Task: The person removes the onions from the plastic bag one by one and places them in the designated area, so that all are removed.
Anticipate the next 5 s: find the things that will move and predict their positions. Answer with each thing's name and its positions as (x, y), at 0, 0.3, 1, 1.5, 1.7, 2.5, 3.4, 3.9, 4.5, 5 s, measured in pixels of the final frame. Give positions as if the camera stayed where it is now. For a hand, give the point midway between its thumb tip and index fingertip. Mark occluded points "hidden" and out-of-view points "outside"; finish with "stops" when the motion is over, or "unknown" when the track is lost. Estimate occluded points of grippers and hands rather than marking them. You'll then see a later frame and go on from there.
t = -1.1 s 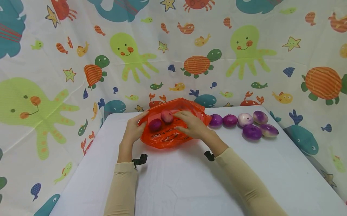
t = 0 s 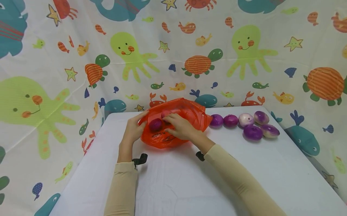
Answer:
dark purple onion: (156, 125) (156, 125) (156, 125) (156, 125) (156, 125) (156, 127) (159, 129) (161, 128) (166, 122) (169, 122)
right hand: (160, 126) (158, 127) (154, 127) (152, 128) (152, 128) (152, 129) (153, 131) (155, 129) (159, 124) (161, 122)

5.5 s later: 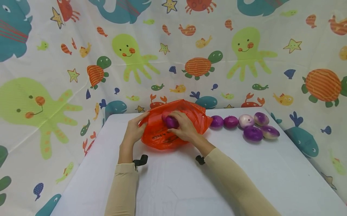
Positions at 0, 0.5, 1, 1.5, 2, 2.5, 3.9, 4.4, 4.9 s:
dark purple onion: (172, 122) (179, 123) (185, 120) (189, 117) (195, 114) (202, 110) (217, 109) (221, 111) (222, 112)
right hand: (165, 123) (172, 124) (178, 121) (183, 118) (188, 116) (196, 111) (211, 109) (215, 111) (216, 112)

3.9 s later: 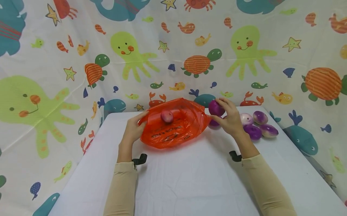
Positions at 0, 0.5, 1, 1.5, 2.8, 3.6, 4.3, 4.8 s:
dark purple onion: (216, 108) (220, 109) (221, 111) (225, 112) (230, 118) (232, 123) (232, 127) (232, 129)
right hand: (211, 108) (214, 109) (216, 111) (219, 112) (225, 118) (226, 124) (226, 128) (226, 130)

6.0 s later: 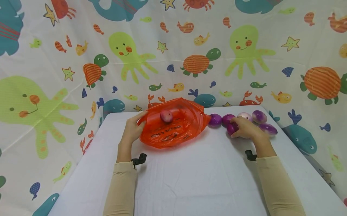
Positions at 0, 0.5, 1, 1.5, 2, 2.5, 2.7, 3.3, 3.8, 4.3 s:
right hand: (228, 129) (220, 120) (213, 116) (206, 117) (201, 117) (192, 119) (189, 120) (181, 121) (177, 122) (172, 123)

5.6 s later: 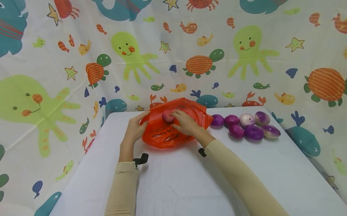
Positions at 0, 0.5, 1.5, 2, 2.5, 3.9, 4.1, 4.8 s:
right hand: (167, 120) (166, 120) (164, 120) (162, 121) stops

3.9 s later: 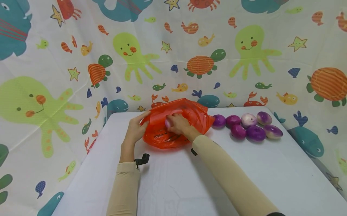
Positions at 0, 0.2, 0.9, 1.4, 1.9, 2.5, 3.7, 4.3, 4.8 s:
pale purple and white onion: (170, 122) (170, 122) (169, 122) (166, 123) (169, 127) (175, 126) (182, 123) (187, 121) (193, 118)
right hand: (163, 123) (164, 123) (163, 123) (160, 124) (162, 126) (167, 126) (175, 124) (180, 122) (186, 119)

